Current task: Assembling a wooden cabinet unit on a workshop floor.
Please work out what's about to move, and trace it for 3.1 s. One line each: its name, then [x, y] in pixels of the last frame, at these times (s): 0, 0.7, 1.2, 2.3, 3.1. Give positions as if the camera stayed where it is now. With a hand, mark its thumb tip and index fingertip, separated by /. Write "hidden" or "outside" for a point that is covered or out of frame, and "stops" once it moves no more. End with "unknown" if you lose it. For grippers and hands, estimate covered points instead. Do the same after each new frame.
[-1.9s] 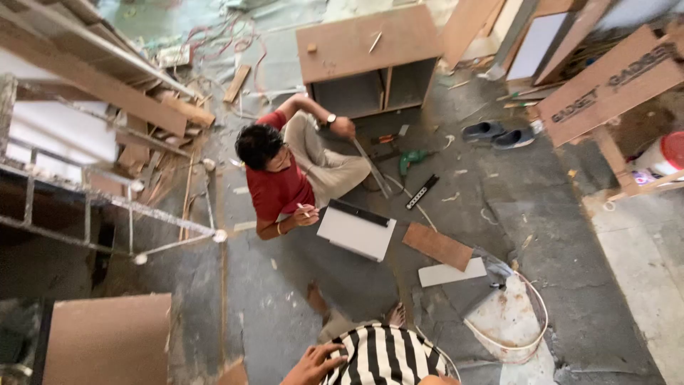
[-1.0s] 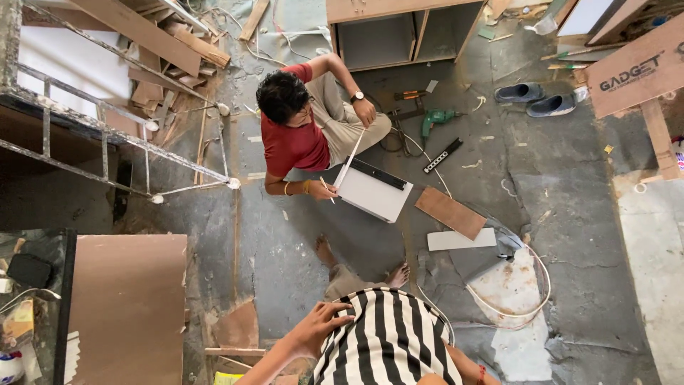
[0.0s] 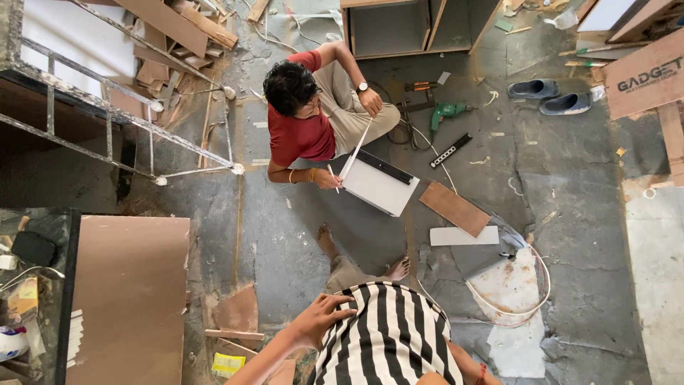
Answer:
right hand: [440, 381]/[431, 369] [440, 337]/[429, 340] stops

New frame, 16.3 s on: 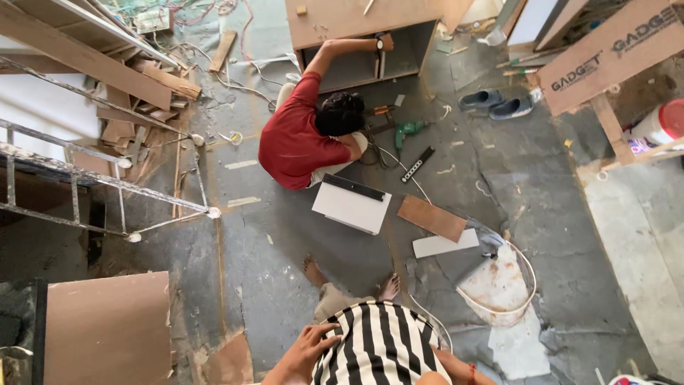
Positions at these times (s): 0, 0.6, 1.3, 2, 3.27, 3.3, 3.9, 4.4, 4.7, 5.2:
right hand: [427, 368]/[421, 368] [429, 349]/[417, 359] [429, 353]/[421, 357] [427, 350]/[417, 359] [428, 357]/[419, 362] stops

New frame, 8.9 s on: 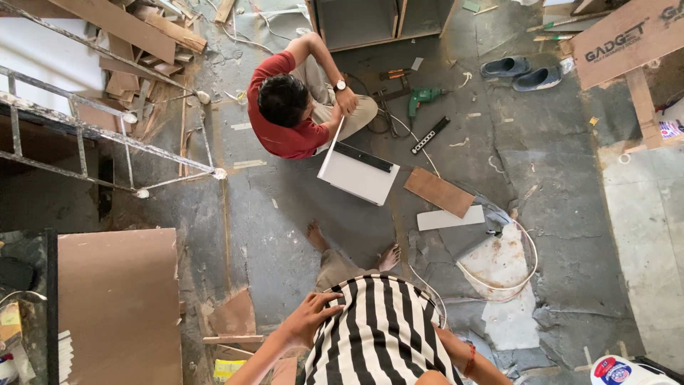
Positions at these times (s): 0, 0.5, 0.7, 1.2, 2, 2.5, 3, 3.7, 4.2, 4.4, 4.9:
left hand: [330, 351]/[345, 307] [330, 354]/[346, 308] [329, 353]/[347, 308] [333, 351]/[348, 307] [333, 352]/[348, 309] [332, 345]/[352, 312] [337, 351]/[355, 327] [337, 377]/[367, 342] unknown
right hand: [427, 324]/[415, 328] [428, 326]/[415, 330] [428, 327]/[415, 329] [427, 327]/[415, 330] [430, 329]/[417, 333] [430, 349]/[419, 345] [432, 368]/[418, 368] [457, 363]/[442, 368] [437, 278]/[438, 295] [429, 278]/[432, 283] [423, 252]/[418, 250]

